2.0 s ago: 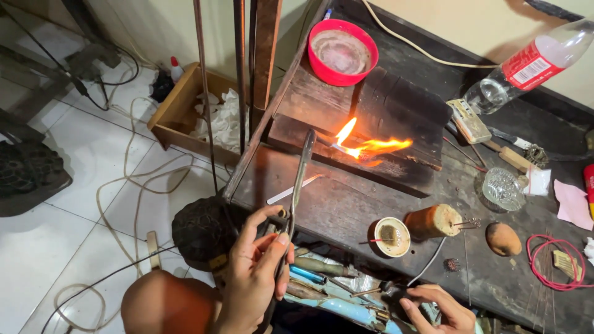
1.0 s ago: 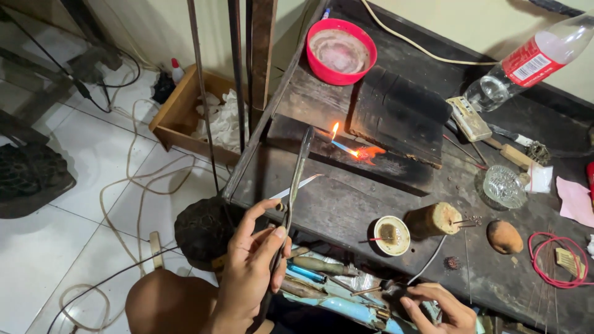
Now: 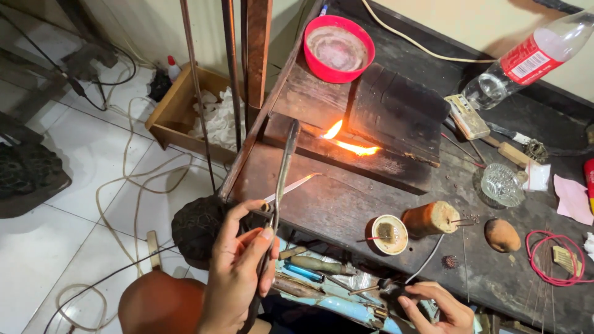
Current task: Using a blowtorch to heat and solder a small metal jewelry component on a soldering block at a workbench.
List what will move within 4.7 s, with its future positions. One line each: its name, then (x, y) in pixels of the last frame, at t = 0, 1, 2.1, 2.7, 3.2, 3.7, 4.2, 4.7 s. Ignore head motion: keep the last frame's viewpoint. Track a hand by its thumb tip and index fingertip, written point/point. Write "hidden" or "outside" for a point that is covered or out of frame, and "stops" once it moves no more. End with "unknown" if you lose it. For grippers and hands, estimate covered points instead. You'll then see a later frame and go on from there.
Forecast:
metal blowtorch with hose: (277, 206) (289, 207) (293, 203) (390, 242) (394, 244) (384, 253) (388, 253) (388, 244)
left hand: (269, 232)/(270, 206) (280, 228)/(283, 200) (284, 228)/(286, 202) (366, 279)/(399, 252) (369, 282)/(403, 253) (365, 290)/(390, 265) (369, 290)/(397, 263) (372, 280)/(396, 254)
right hand: (399, 294)/(406, 291) (401, 293)/(406, 293) (402, 295)/(407, 291) (403, 300)/(407, 292) (402, 309)/(407, 292) stops

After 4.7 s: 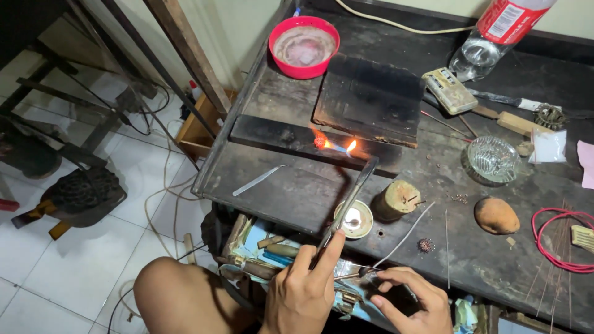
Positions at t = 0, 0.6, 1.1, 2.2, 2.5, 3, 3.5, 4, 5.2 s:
metal blowtorch with hose: (337, 225) (334, 220) (332, 219) (331, 219) (330, 219) (329, 221) (339, 228) (335, 225) (64, 150)
left hand: (324, 261)/(342, 234) (317, 261)/(340, 228) (313, 258)/(338, 227) (312, 259)/(337, 227) (312, 258)/(336, 226) (313, 258)/(335, 228) (319, 261)/(345, 237) (316, 261)/(338, 235) (89, 179)/(65, 158)

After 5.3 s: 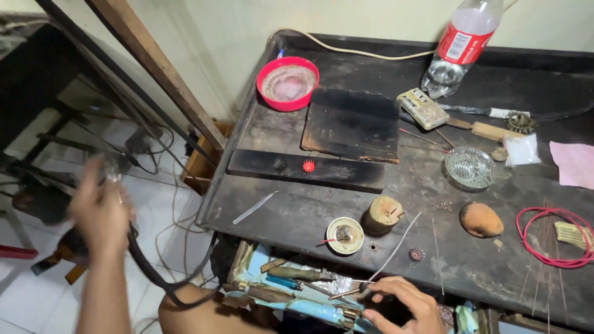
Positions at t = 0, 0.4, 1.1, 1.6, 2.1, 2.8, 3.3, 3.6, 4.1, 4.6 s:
metal blowtorch with hose: (110, 174) (198, 151) (189, 152) hidden hidden hidden hidden hidden hidden hidden
steel tweezers: (254, 208) (254, 208) (254, 208) (254, 208) (254, 208) (259, 202) (272, 171) (286, 166) stops
light blue tool drawer: (336, 295) (336, 295) (336, 295) (336, 295) (352, 300) (352, 305) (358, 302) stops
left hand: (113, 181)/(104, 154) (209, 151)/(212, 155) (176, 162)/(176, 175) (210, 185)/(216, 183) (190, 191)/(190, 188) (248, 205)/(251, 205) (260, 174)/(266, 173) (279, 165)/(285, 166) (271, 168)/(283, 165) (272, 169)/(284, 166)
right hand: (364, 309)/(368, 289) (365, 304)/(370, 288) (357, 311)/(364, 294) (347, 316)/(358, 300) (349, 323)/(359, 309) (343, 333)/(362, 316) unknown

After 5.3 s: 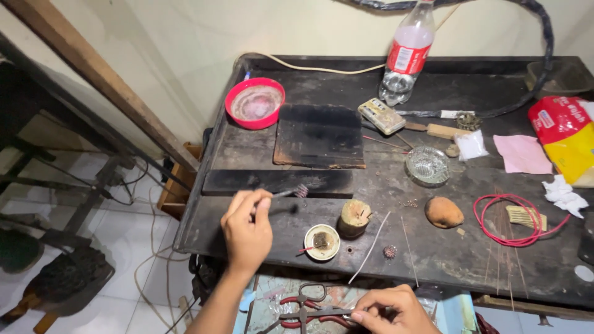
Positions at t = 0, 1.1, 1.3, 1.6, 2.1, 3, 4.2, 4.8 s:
steel tweezers: (277, 195) (283, 213) (290, 216) (291, 218) (291, 214) (288, 213) (294, 239) (290, 200)
small spiky metal jewelry piece: (302, 191) (311, 218) (311, 214) (293, 196) (286, 187) (284, 187) (288, 217) (279, 178)
left hand: (263, 200)/(271, 198) (267, 209)/(275, 214) (284, 216)/(287, 214) (290, 227)/(295, 230) (294, 227)/(290, 236) (289, 227)/(286, 240) (301, 250)/(291, 260) (299, 211)/(292, 220)
right hand: (353, 313)/(360, 320) (363, 301)/(371, 313) (363, 302)/(373, 314) (365, 304)/(373, 311) (364, 304)/(373, 313) (364, 307)/(372, 315) (364, 306)/(372, 313) (355, 300)/(364, 310)

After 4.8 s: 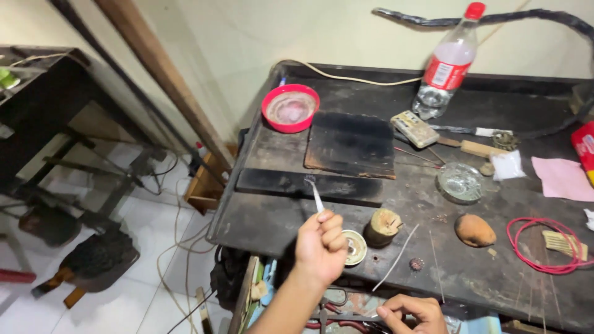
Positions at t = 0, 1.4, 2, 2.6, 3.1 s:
steel tweezers: (318, 202) (288, 192) (303, 200) stops
left hand: (328, 214)/(321, 222) (281, 203)/(285, 200) (299, 212)/(298, 216) (306, 215)/(305, 221) (302, 213)/(302, 220)

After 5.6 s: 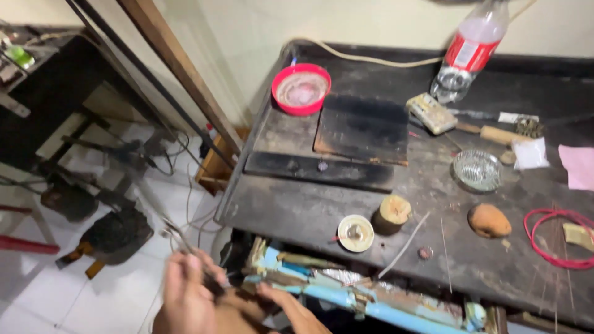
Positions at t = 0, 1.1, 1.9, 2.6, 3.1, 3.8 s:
metal blowtorch with hose: (176, 237) (371, 265) (351, 265) (338, 258) (284, 243) (275, 232)
teal lighter: (295, 271) hidden (336, 218) (319, 249) (308, 269) (308, 269)
left hand: (192, 257)/(196, 261) (319, 280)/(306, 280) (330, 203)/(340, 233) (321, 262)/(311, 254) (282, 265)/(277, 244) (272, 253)/(270, 236)
right hand: (262, 325)/(260, 278) (358, 311)/(380, 274) (336, 310)/(360, 269) (324, 302)/(346, 256) (316, 313)/(334, 259) (395, 289)/(392, 289)

